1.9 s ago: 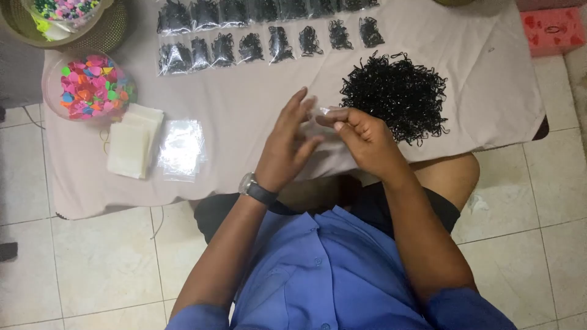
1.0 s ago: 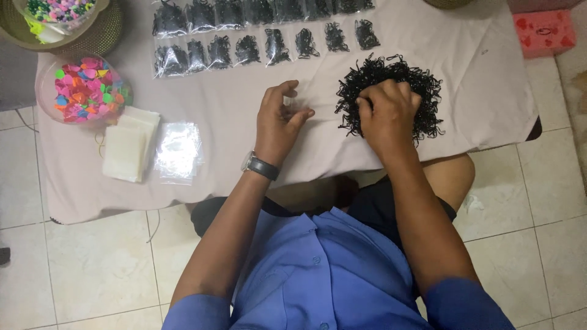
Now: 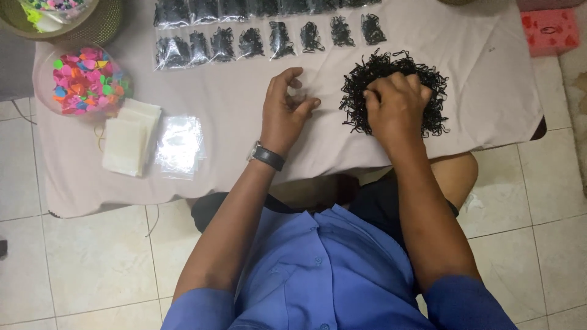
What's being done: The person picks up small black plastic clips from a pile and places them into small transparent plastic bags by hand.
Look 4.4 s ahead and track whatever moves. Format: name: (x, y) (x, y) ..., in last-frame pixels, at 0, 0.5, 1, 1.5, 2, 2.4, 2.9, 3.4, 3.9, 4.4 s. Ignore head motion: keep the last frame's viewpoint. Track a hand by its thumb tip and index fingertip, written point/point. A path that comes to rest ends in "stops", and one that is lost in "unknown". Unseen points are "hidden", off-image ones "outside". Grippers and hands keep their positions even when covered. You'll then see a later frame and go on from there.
small transparent plastic bag: (298, 95) (304, 93) (303, 95) (305, 96) (305, 96) (304, 94) (312, 94) (312, 96) (305, 94) (305, 89)
left hand: (315, 101)/(301, 72) (319, 101)/(308, 73) (319, 103)/(308, 74) (320, 104)/(306, 73) (322, 103)/(304, 71) (322, 101)/(305, 70) (324, 105)/(314, 72) (321, 106)/(315, 70) (316, 100)/(304, 66) (316, 95)/(307, 62)
right hand: (368, 92)/(370, 89) (340, 73)/(340, 76) (327, 78)/(327, 79) (331, 76)/(325, 72) (339, 88)/(340, 88) (321, 74)/(322, 77) (319, 100)/(316, 90) (312, 105)/(311, 89) (359, 94)/(371, 77) (364, 78)/(362, 81)

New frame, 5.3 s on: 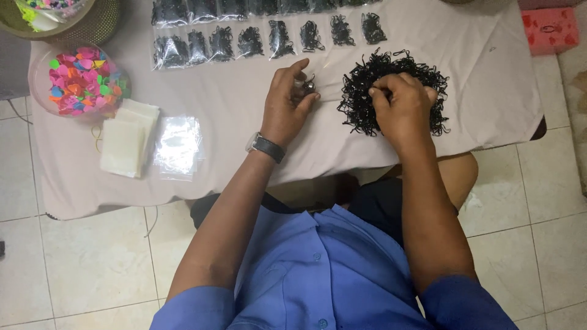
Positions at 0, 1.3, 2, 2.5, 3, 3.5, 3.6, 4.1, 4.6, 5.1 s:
right hand: (373, 91)/(372, 89) (326, 68)/(326, 69) (363, 89)/(365, 87) (350, 69)/(350, 71) (333, 71)/(330, 69) (328, 64)/(328, 68) (328, 64)/(328, 67) (350, 91)/(357, 77) (374, 83)/(372, 77) (344, 56)/(346, 52)

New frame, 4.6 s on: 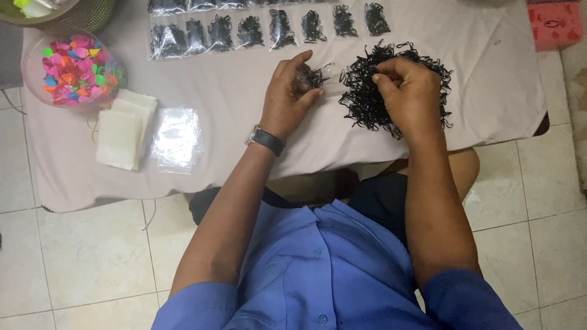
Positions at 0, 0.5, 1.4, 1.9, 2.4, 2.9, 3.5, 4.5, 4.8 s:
right hand: (377, 76)/(375, 70) (348, 48)/(350, 43) (333, 58)/(323, 51) (377, 89)/(377, 86) (362, 64)/(363, 60) (332, 62)/(333, 55) (340, 59)/(340, 55) (334, 65)/(334, 64) (336, 66)/(333, 65)

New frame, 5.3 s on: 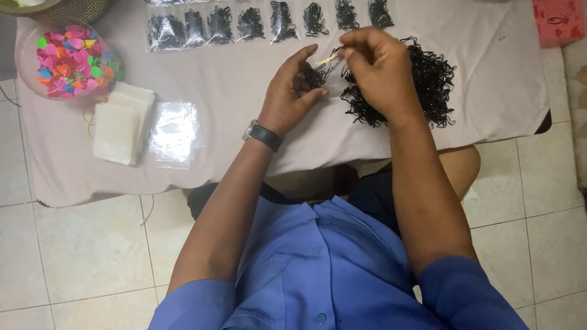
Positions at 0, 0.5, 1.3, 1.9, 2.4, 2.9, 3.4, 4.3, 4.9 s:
left hand: (326, 92)/(315, 47) (330, 93)/(323, 61) (322, 88)/(321, 78) (323, 94)/(326, 78) (323, 94)/(326, 73) (318, 92)/(321, 68) (315, 99)/(324, 64) stops
right hand: (342, 51)/(340, 41) (345, 59)/(338, 45) (362, 78)/(357, 57) (364, 64)/(360, 58) (359, 52)/(349, 43) (356, 86)/(353, 81) (364, 79)/(362, 72) (339, 65)/(324, 55) (343, 74)/(328, 60)

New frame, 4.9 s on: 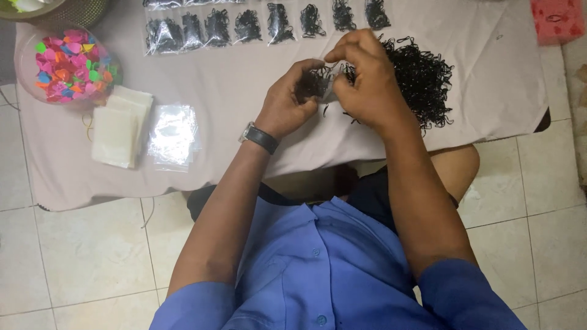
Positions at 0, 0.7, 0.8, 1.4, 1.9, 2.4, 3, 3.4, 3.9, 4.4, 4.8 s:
small transparent plastic bag: (318, 83) (309, 76) (306, 74) (301, 68) (211, 36) (191, 29) (193, 29) stops
pile of black plastic clips: (404, 83) (404, 83) (404, 83) (404, 83) (404, 83) (404, 83) (404, 83) (400, 87) (403, 89) (396, 89) (390, 90)
left hand: (311, 101)/(321, 64) (312, 80)/(310, 72) (308, 78)/(308, 72) (311, 82)/(301, 61) (224, 36)/(210, 30) (198, 36)/(161, 1) (235, 64)/(217, 35) (299, 136)/(290, 103) (299, 142)/(292, 116) stops
right hand: (342, 76)/(327, 62) (321, 117)/(329, 101) (330, 106)/(332, 104) (327, 126)/(328, 114) (327, 124)/(336, 111) (329, 124)/(334, 110) (327, 123)/(334, 110) (338, 109)/(346, 93) (336, 91)/(343, 75) (358, 60)/(365, 49) (400, 48)/(398, 43)

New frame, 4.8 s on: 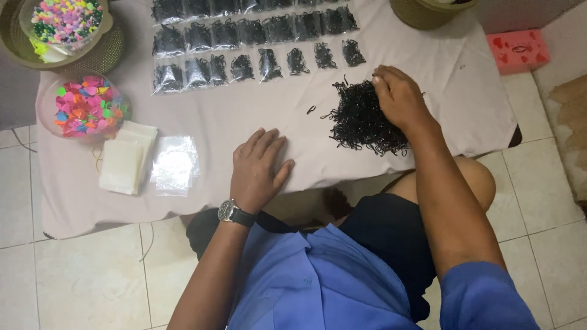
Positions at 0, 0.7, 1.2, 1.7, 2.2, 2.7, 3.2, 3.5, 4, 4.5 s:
right hand: (376, 78)/(375, 74) (400, 92)/(394, 82) (383, 125)/(386, 106) (353, 117)/(348, 107) (353, 84)/(352, 74) (342, 112)/(337, 104) (327, 115)/(323, 113) (361, 99)/(355, 94) (361, 82)/(353, 79) (351, 116)/(356, 89)

